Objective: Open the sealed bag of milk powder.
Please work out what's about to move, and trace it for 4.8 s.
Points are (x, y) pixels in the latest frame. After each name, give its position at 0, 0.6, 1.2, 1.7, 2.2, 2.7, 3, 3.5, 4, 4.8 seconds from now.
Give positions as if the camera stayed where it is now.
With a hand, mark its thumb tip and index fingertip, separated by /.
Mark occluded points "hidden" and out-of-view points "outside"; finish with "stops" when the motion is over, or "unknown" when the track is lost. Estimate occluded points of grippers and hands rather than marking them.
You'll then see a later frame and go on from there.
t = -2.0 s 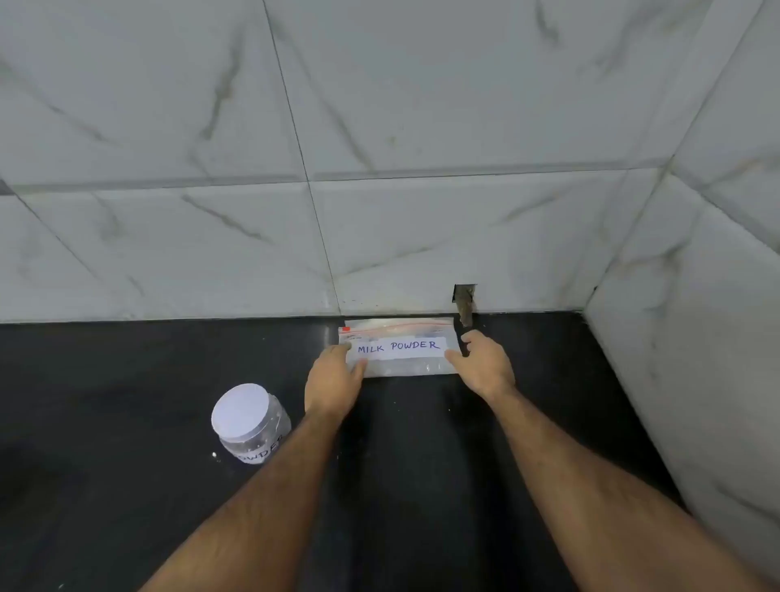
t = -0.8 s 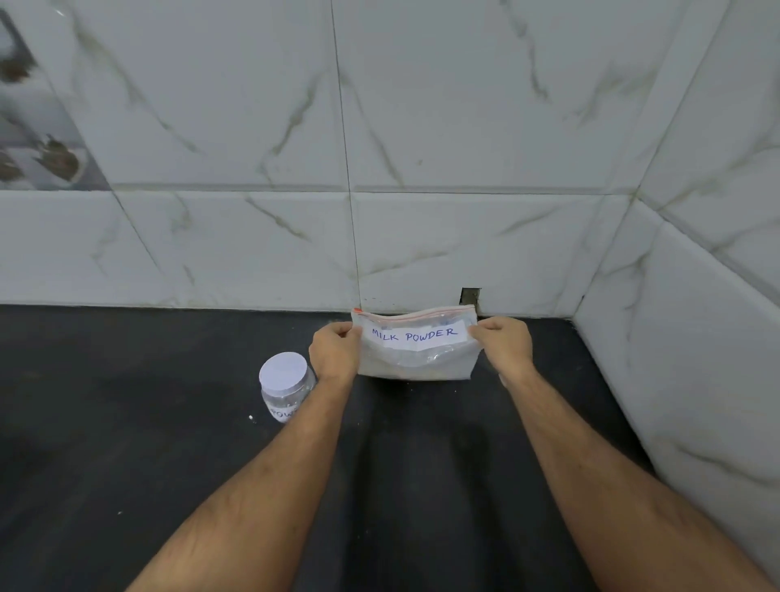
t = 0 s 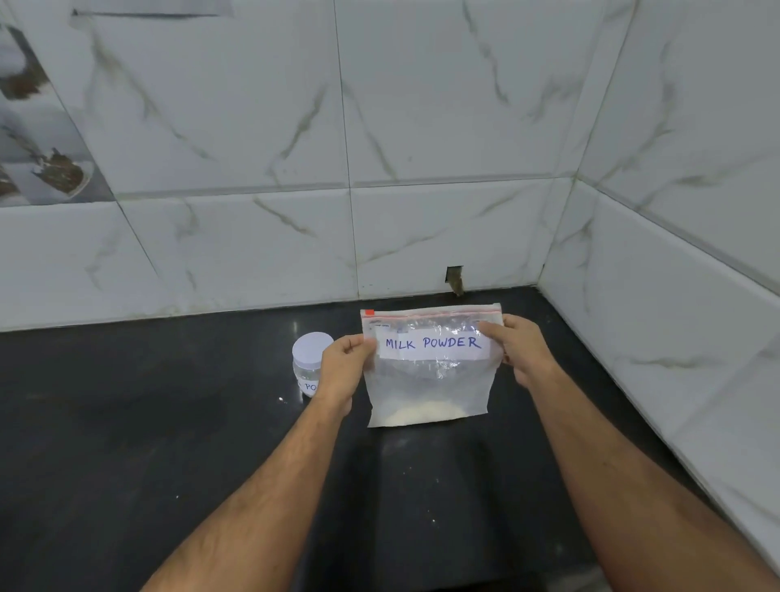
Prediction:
clear zip bag labelled milk powder: (431, 365) (430, 364) (425, 363) (421, 360) (413, 354) (411, 349) (409, 349) (413, 350) (416, 349) (460, 336)
left hand: (372, 343)/(374, 341) (362, 317)/(364, 318) (358, 312)/(364, 312) (352, 309)/(357, 311) (340, 305)/(344, 312) (334, 301)/(337, 307) (332, 300)/(337, 306) (343, 303)/(347, 306) (368, 287)/(357, 322) (419, 290)/(415, 310)
right hand: (480, 325)/(478, 324) (476, 305)/(481, 292) (365, 311)/(367, 307) (366, 304)/(368, 308) (406, 294)/(407, 299) (454, 290)/(456, 296) (471, 290)/(479, 295) (423, 296)/(444, 302) (442, 296)/(442, 304) (512, 279)/(507, 286)

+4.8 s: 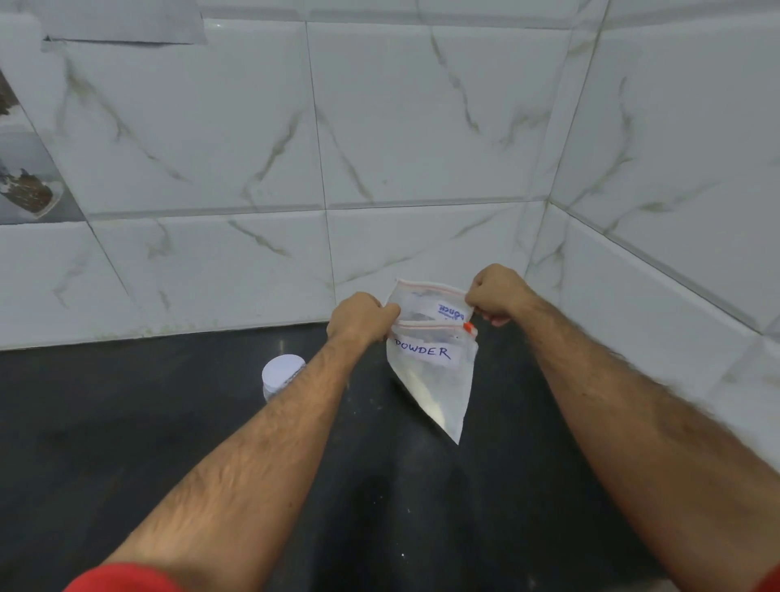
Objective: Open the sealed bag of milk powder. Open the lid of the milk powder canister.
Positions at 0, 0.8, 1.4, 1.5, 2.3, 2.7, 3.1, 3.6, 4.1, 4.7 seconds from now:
clear zip bag labelled milk powder: (433, 359) (460, 370) (462, 386) stops
clear labelled milk powder canister: (273, 393) (273, 393) (273, 393) (273, 393) (273, 393) (292, 397) (300, 420) (309, 448) (302, 436) (317, 404)
round white canister lid: (283, 371) (283, 371) (283, 371) (283, 371) (283, 371) (291, 372) (297, 390) (303, 416) (298, 391) (313, 357)
left hand: (388, 312)/(385, 333) (462, 304)/(444, 326) (436, 371)/(425, 363) (431, 369)/(419, 360) (243, 383)/(234, 370) (274, 412)/(270, 383) (289, 427)/(279, 399) (303, 451)/(286, 435) (296, 379)/(293, 401) (328, 352)/(327, 378)
right hand: (482, 302)/(477, 309) (501, 338)/(497, 341) (523, 343)/(514, 353) (512, 341)/(502, 347) (316, 388)/(319, 362) (318, 412)/(312, 377) (324, 432)/(318, 396) (295, 494)/(319, 420) (293, 467)/(310, 418) (300, 427)/(315, 388)

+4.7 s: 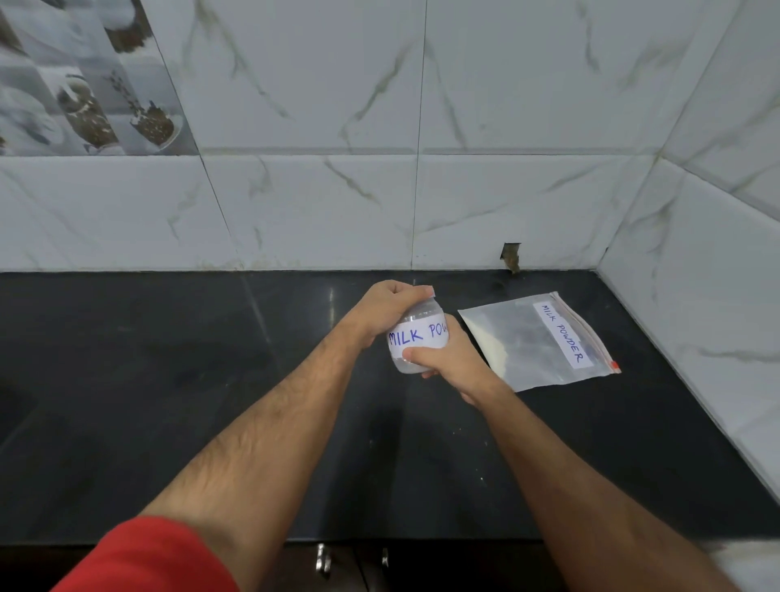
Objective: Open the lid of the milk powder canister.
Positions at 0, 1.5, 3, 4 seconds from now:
clear labelled milk powder canister: (418, 336) (401, 353) (403, 351) (377, 366)
round white canister lid: (412, 294) (390, 311) (348, 335) (301, 382)
left hand: (433, 289)/(426, 314) (412, 306)/(395, 291) (351, 313)/(355, 325) (300, 377)/(281, 371)
right hand: (401, 355)/(413, 323) (388, 379)/(408, 332) (390, 384)/(410, 339) (361, 397)/(388, 356)

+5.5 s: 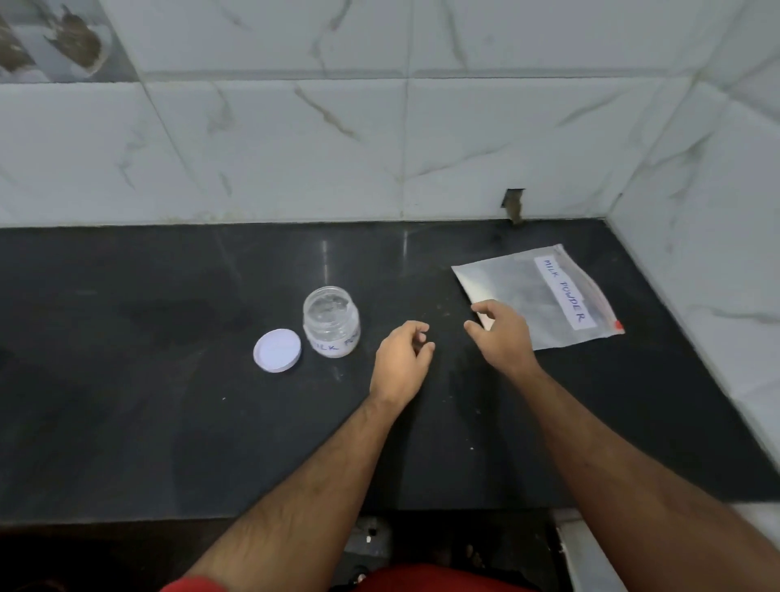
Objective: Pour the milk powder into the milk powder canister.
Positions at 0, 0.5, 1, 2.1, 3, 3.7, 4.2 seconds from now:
clear zip bag labelled milk powder: (536, 295) (536, 295) (542, 303) (552, 282) (525, 252) (528, 272) (516, 273)
left hand: (430, 343)/(427, 329) (529, 302)/(522, 283) (542, 292)/(532, 277) (540, 213)/(539, 224) (459, 211)/(458, 209) (539, 284)/(517, 206) (492, 254)/(463, 267)
right hand: (469, 324)/(474, 310) (595, 293)/(590, 285) (604, 292)/(595, 294) (562, 233)/(566, 232) (579, 180)/(559, 188) (556, 206)/(538, 219) (562, 209)/(540, 219)

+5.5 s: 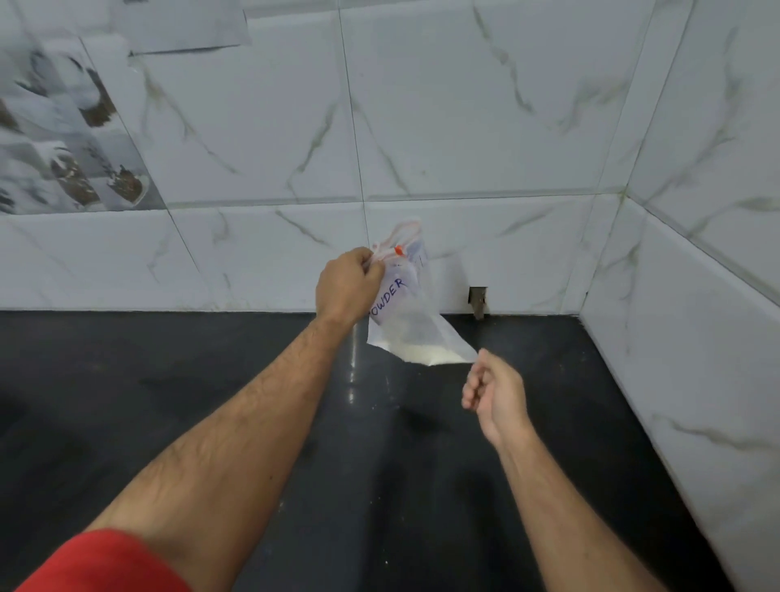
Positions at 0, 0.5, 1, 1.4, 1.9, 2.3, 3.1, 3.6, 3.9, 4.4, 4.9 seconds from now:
clear zip bag labelled milk powder: (408, 303) (405, 275) (326, 327) (292, 325) (266, 308) (263, 278) (303, 285) (296, 318) (298, 325) (298, 335) (287, 331)
left hand: (377, 262)/(369, 280) (355, 244)/(362, 255) (247, 315)/(261, 311) (234, 335)/(242, 321) (238, 308)/(233, 297) (235, 278)/(241, 268) (228, 302)/(243, 304) (247, 347)/(236, 334) (240, 354)/(245, 341) (247, 370)/(254, 362) (252, 381)/(257, 367)
right hand: (476, 355)/(473, 373) (470, 335)/(401, 325) (411, 291)/(378, 286) (357, 280)/(329, 280) (331, 268)/(324, 273) (290, 326)/(304, 316) unknown

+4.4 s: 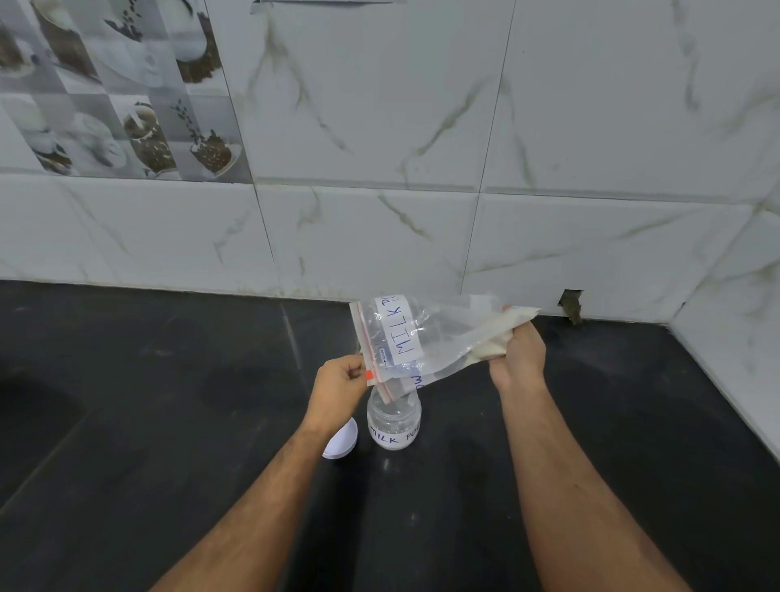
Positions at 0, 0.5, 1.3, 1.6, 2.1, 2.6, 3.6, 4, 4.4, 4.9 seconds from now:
clear zip bag labelled milk powder: (435, 338) (423, 332) (416, 331) (408, 330) (402, 334) (413, 340) (421, 343) (404, 337) (390, 341) (394, 337)
left hand: (381, 374)/(388, 365) (381, 385)/(383, 369) (383, 391)/(378, 377) (381, 388)/(382, 379) (380, 400)/(383, 392) (378, 402)/(379, 394) (379, 404)/(377, 398) (380, 400)/(380, 391) stops
right hand: (500, 318)/(500, 312) (492, 297)/(488, 286) (474, 295)/(476, 278) (473, 282)/(469, 271) (469, 279)/(455, 270) (537, 282)/(485, 282) (544, 265)/(485, 276) (455, 301)/(469, 286) (433, 281)/(448, 304) (469, 316)/(444, 287)

